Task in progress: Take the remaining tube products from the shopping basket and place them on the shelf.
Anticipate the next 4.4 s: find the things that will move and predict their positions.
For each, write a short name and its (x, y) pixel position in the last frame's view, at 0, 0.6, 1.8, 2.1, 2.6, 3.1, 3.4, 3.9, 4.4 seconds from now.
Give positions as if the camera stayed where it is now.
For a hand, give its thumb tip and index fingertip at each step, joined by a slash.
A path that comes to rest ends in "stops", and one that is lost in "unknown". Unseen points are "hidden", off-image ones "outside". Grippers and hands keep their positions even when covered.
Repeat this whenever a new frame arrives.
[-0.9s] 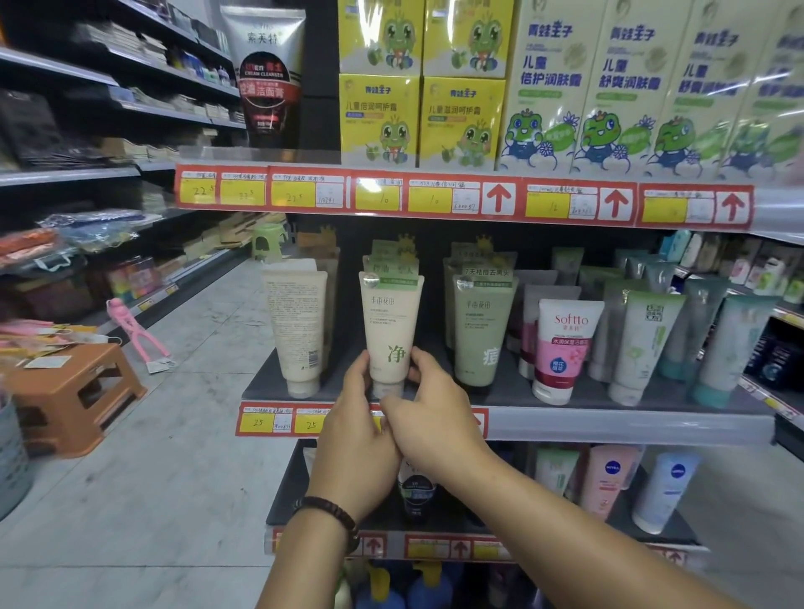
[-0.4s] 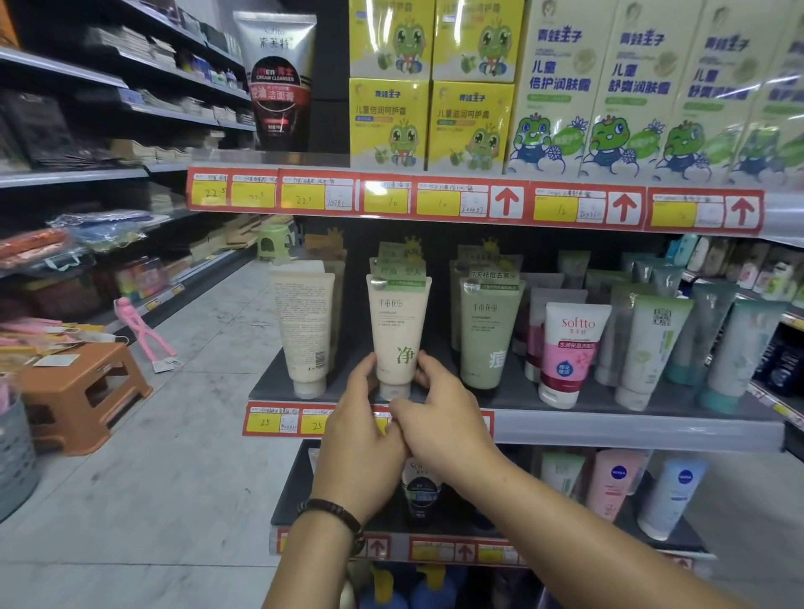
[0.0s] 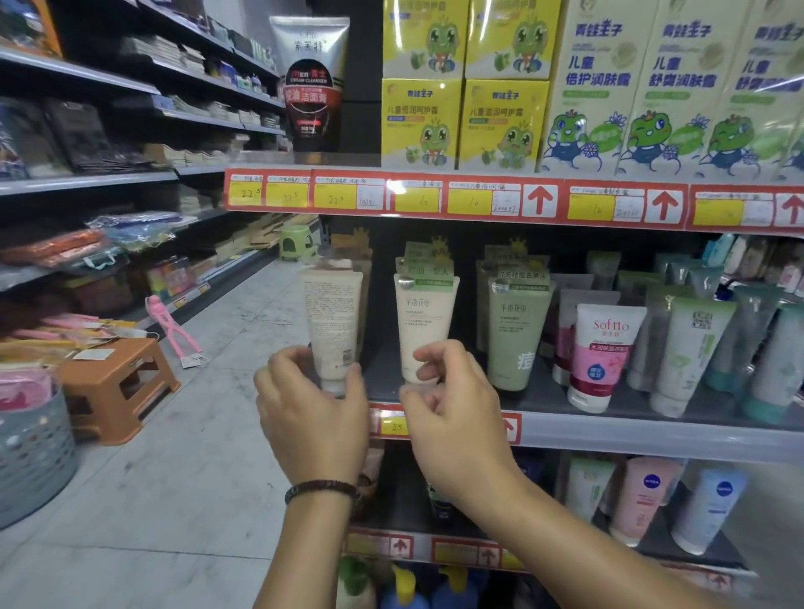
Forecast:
cream cleanser tube with orange tag: (332, 329) (307, 312) (254, 357) (256, 357) (253, 358) (254, 359) (255, 359) (289, 347) (311, 323)
cream cleanser tube with orange tag: (363, 308) (363, 308) (342, 307) (337, 303) (339, 312) (339, 312) (335, 310) (328, 308) hidden
left hand: (354, 365)/(309, 353) (344, 346)/(291, 330) (300, 385)/(249, 377) (302, 387)/(251, 379) (302, 388)/(249, 379) (302, 390)/(249, 380) (300, 389)/(254, 378) (290, 377)/(287, 340) (300, 390)/(284, 326)
right hand: (409, 383)/(416, 354) (365, 362)/(367, 337) (320, 331)/(359, 322) (321, 334)/(352, 321) (304, 345)/(366, 322) (306, 342)/(364, 323) (313, 333)/(373, 316) (304, 348)/(295, 335) (310, 332)/(325, 310)

